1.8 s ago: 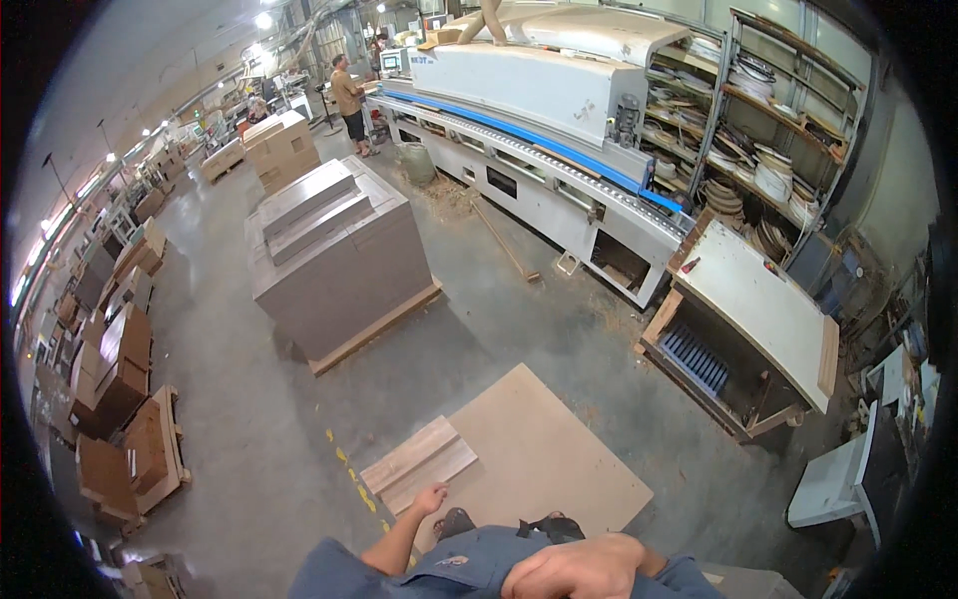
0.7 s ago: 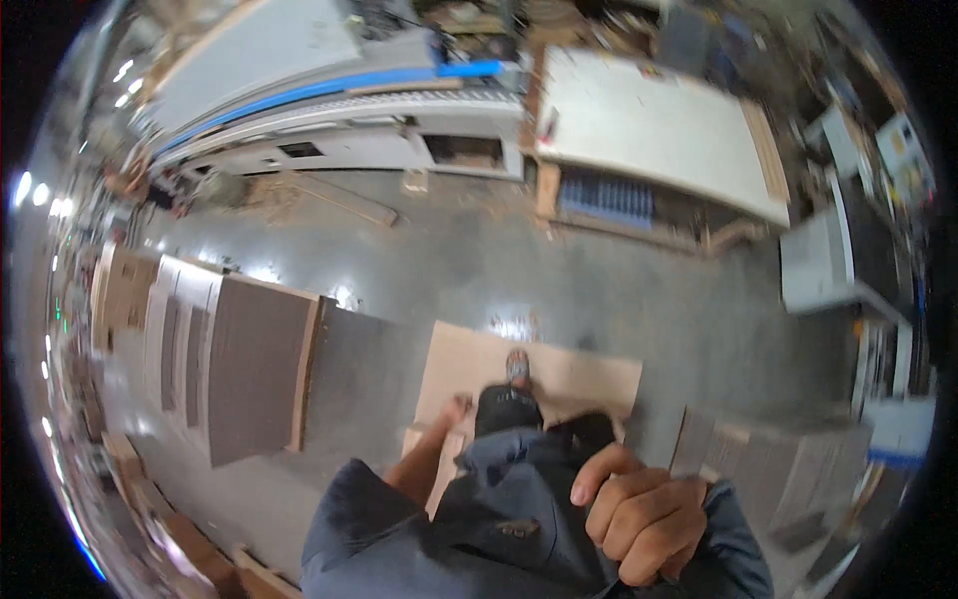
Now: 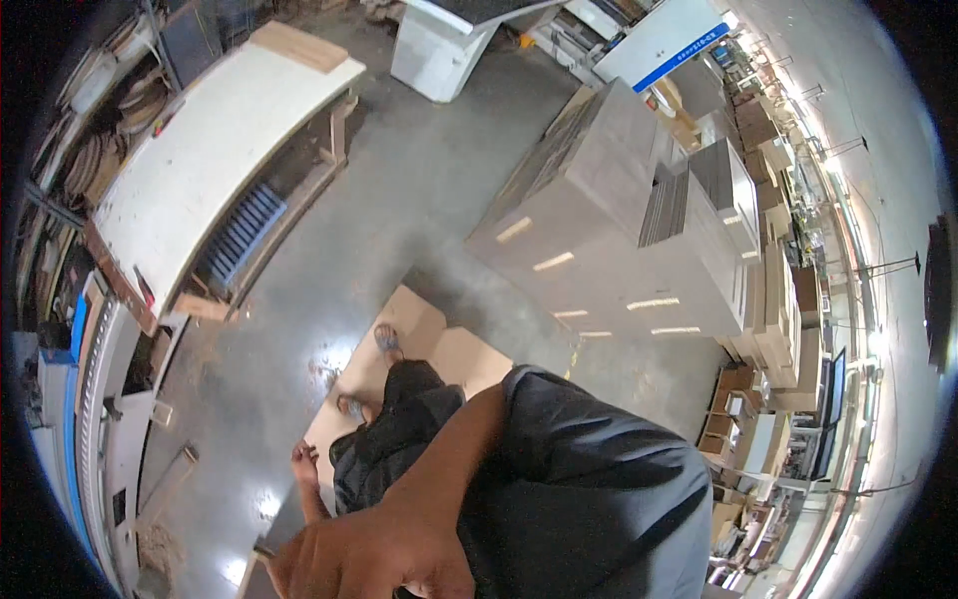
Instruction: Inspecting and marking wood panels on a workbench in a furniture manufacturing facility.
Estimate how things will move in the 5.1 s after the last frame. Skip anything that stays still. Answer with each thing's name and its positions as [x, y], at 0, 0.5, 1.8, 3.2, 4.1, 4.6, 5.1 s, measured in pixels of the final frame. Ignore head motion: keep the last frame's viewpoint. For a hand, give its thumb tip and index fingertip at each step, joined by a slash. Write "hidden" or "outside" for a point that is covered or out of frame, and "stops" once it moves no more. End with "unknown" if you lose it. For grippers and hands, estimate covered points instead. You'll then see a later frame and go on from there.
wood-grain panel: hidden [107, 263] [107, 263] [114, 251] [151, 127] [168, 107] [181, 126]
left hand: [301, 439]/[302, 434] [310, 441]/[314, 438] [188, 267]/[188, 264] [136, 273]/[140, 277] [169, 188]/[174, 186] [175, 177]/[179, 175] [193, 184]/[203, 184]
right hand: outside [429, 376]/[445, 530] [186, 171]/[185, 179] [307, 149]/[307, 151] [205, 99]/[213, 93] [218, 87]/[219, 78] [224, 111]/[229, 104]

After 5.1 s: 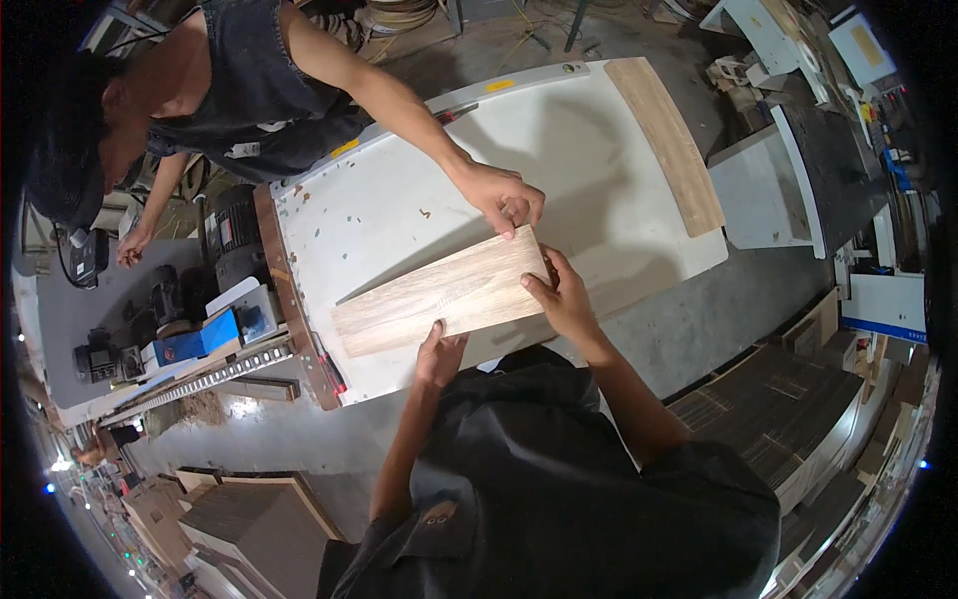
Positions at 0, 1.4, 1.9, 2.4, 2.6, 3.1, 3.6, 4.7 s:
wood-grain panel: [445, 295] [573, 268] [597, 294] [609, 303] [598, 304] [572, 348] [569, 354] [552, 347]
red utility knife: [331, 368] [342, 360] [430, 369] [563, 350] [559, 348] [465, 357] [488, 405] [457, 398]
left hand: [434, 321]/[447, 310] [356, 365]/[342, 368] [450, 362]/[437, 313] [514, 365]/[513, 281] [505, 365]/[505, 284] [467, 344]/[467, 274] [471, 410]/[476, 341] [466, 417]/[469, 348]
right hand: [527, 274]/[535, 246] [693, 210]/[693, 177] [656, 277]/[645, 231] [617, 307]/[608, 263] [610, 309]/[598, 266] [604, 341]/[579, 319] [600, 342]/[571, 319] [583, 353]/[552, 329]

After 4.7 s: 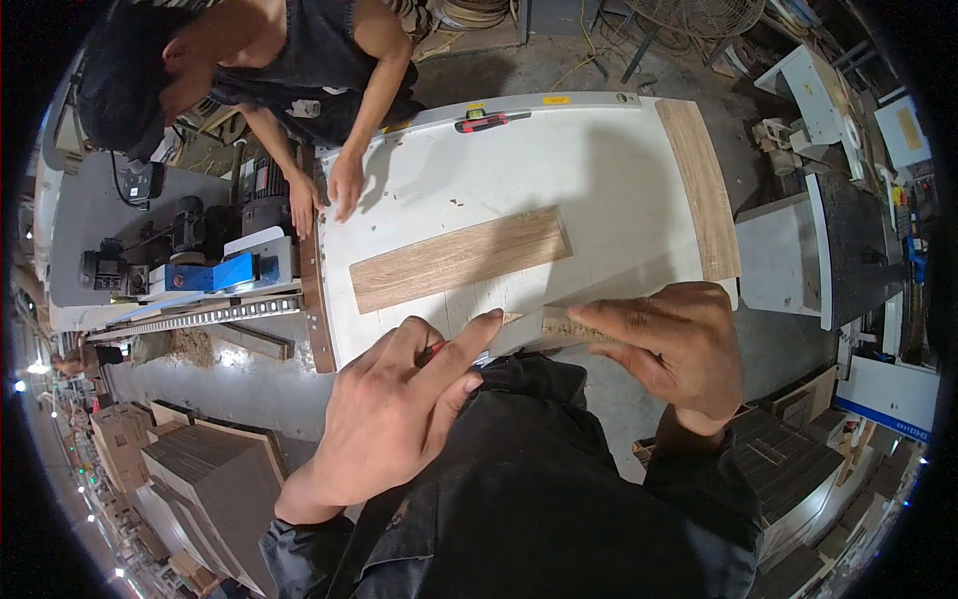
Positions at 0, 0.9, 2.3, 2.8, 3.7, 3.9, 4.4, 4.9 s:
wood-grain panel: [566, 331] [622, 309] [492, 309] [511, 313] [520, 313] [518, 317] [500, 321] [504, 318]
wood-grain panel: [461, 258] [461, 258] [461, 258] [457, 260] [480, 285] [494, 295] [494, 315] [499, 312]
red utility knife: [476, 349] [397, 308] [336, 336] stops
left hand: [472, 381]/[490, 316] [408, 307]/[400, 300] [487, 314]/[473, 308] [464, 279]/[446, 224] [485, 291]/[474, 256] [500, 284]/[489, 280] [414, 344]/[399, 324] [382, 349]/[367, 332]
right hand: [592, 346]/[570, 312] [666, 318]/[687, 284] [533, 317]/[536, 282] [529, 309]/[533, 307] [525, 312]/[518, 292] [527, 307]/[521, 277] [563, 306]/[577, 280] [590, 300]/[613, 273]

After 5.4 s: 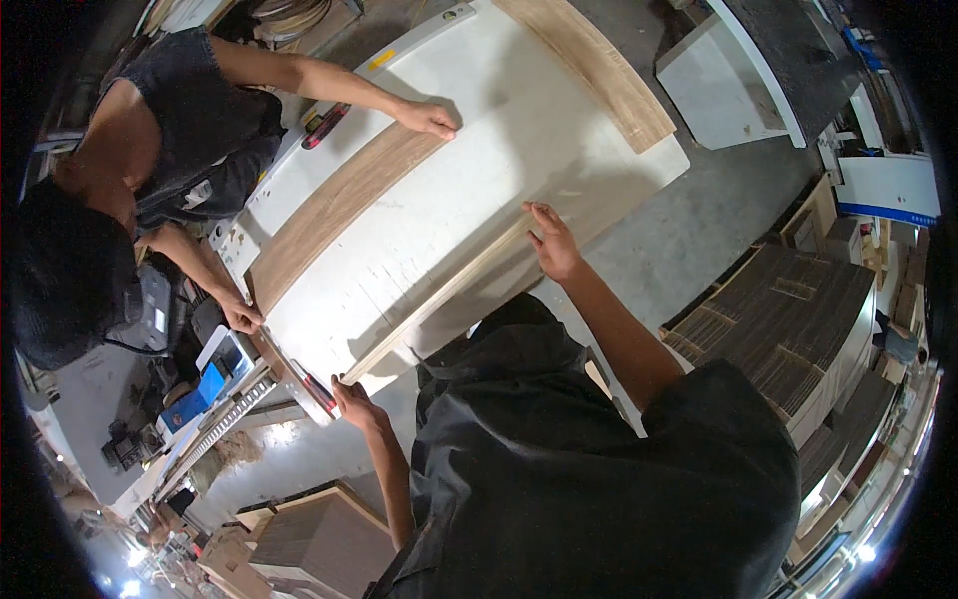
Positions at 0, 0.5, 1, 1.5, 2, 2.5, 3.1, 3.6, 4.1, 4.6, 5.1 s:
wood-grain panel: [338, 202] [338, 202] [338, 202] [338, 202] [338, 202] [399, 248] [440, 251] [434, 282] [426, 291] [419, 276] [432, 257]
left hand: [333, 387]/[333, 375] [334, 385]/[336, 375] [335, 385]/[339, 375] [347, 374]/[344, 372] [362, 350]/[339, 342] [415, 286]/[381, 246] [408, 304]/[405, 257] [432, 320]/[416, 296] [391, 344]/[382, 335] [397, 295]/[394, 296] [375, 256]/[374, 266]
right hand: [536, 207]/[527, 206] [535, 204]/[527, 202] [477, 278]/[464, 257] [480, 268]/[472, 255] [488, 266]/[472, 245] [481, 270]/[471, 258] [466, 269]/[446, 237] [468, 266]/[455, 244] [516, 246]/[498, 206] [488, 262]/[469, 241] [477, 251]/[468, 235]

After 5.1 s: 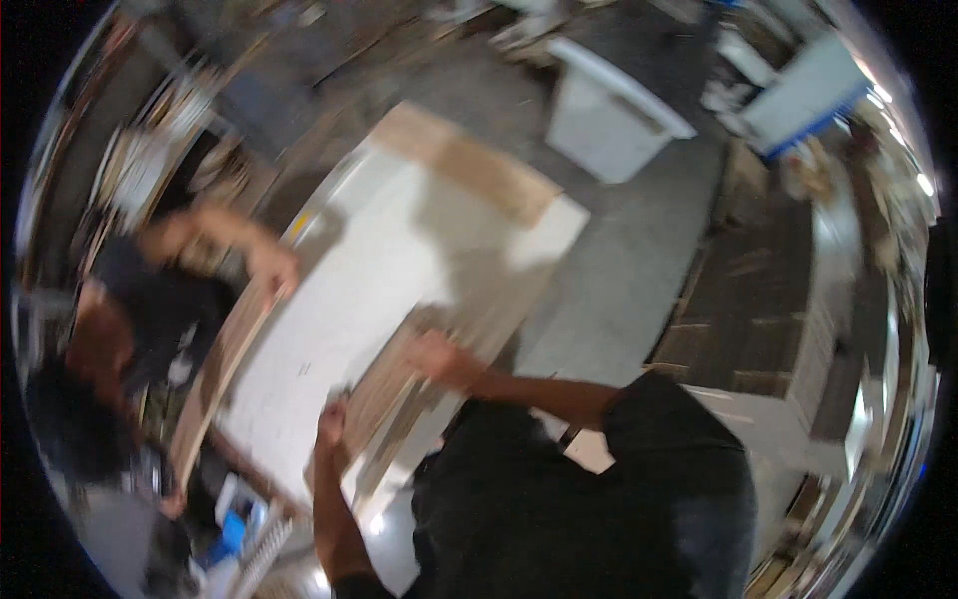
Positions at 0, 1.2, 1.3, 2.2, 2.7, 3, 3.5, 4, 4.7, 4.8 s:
wood-grain panel: [385, 386] [366, 429] [368, 429] [388, 407] [395, 392] [402, 390] [393, 402] [381, 415] [361, 463] [361, 461]
wood-grain panel: [220, 367] [220, 367] [220, 367] [220, 367] [364, 370] [384, 369] [383, 392] [355, 412] [336, 480] [339, 475]
left hand: [347, 399]/[350, 407] [413, 445]/[394, 436] [409, 456]/[389, 449] [356, 495]/[324, 494] [398, 406]/[349, 369] [379, 398]/[366, 395] [374, 498]/[333, 498] [355, 511]/[340, 505] [406, 454]/[379, 445] [406, 455]/[379, 446]
right hand: [419, 371]/[406, 360] [445, 381]/[433, 372] [452, 378]/[437, 367] [465, 352]/[453, 320] [459, 352]/[448, 325] [454, 355]/[446, 324] [454, 362]/[441, 319] [458, 354]/[445, 312] [436, 409]/[405, 392] [439, 401]/[413, 385]

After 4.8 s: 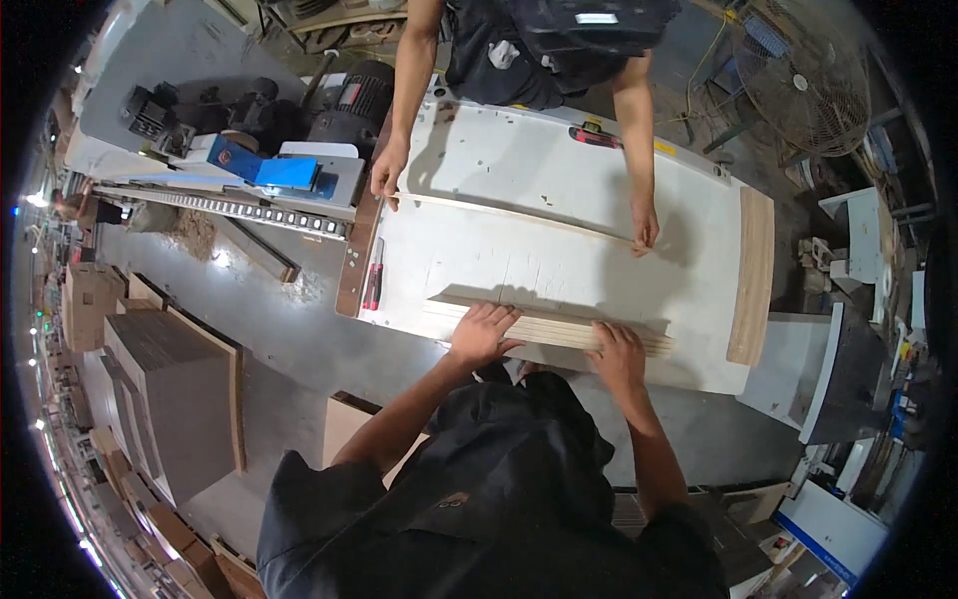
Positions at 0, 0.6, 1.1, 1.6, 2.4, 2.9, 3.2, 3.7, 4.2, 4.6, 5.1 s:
wood-grain panel: [554, 322] [557, 320] [549, 316] [556, 321] [556, 321] [557, 319] [557, 323] [563, 318] [573, 317] [567, 312] [553, 316]
wood-grain panel: [555, 316] [554, 313] [553, 310] [568, 317] [568, 318] [567, 314] [568, 318] [564, 312] [577, 313] [571, 307] [561, 313]
wood-grain panel: [519, 219] [518, 246] [543, 274] [567, 311] [568, 312] [566, 310] [568, 314] [573, 311] [584, 311] [575, 303] [562, 307]
wood-grain panel: hidden hidden hidden [394, 189] [394, 189] [394, 189] [385, 188] [453, 204] [577, 290] [604, 308] [583, 309]
left hand: [521, 342]/[516, 309] [539, 274]/[542, 222] [539, 286]/[545, 240] [542, 337]/[539, 304] [428, 302]/[417, 281] [401, 284]/[400, 271] [427, 201]/[419, 184] [485, 182]/[474, 185] [624, 270]/[610, 270] [469, 299]/[466, 272] [410, 291]/[408, 273]
right hand: [588, 351]/[596, 321] [591, 342]/[600, 314] [577, 340]/[594, 319] [589, 327]/[590, 305] [631, 353]/[663, 319] [628, 352]/[679, 320] [575, 345]/[600, 310] [585, 318]/[593, 307] [581, 319]/[595, 296] [615, 328]/[649, 302] [622, 354]/[647, 320]

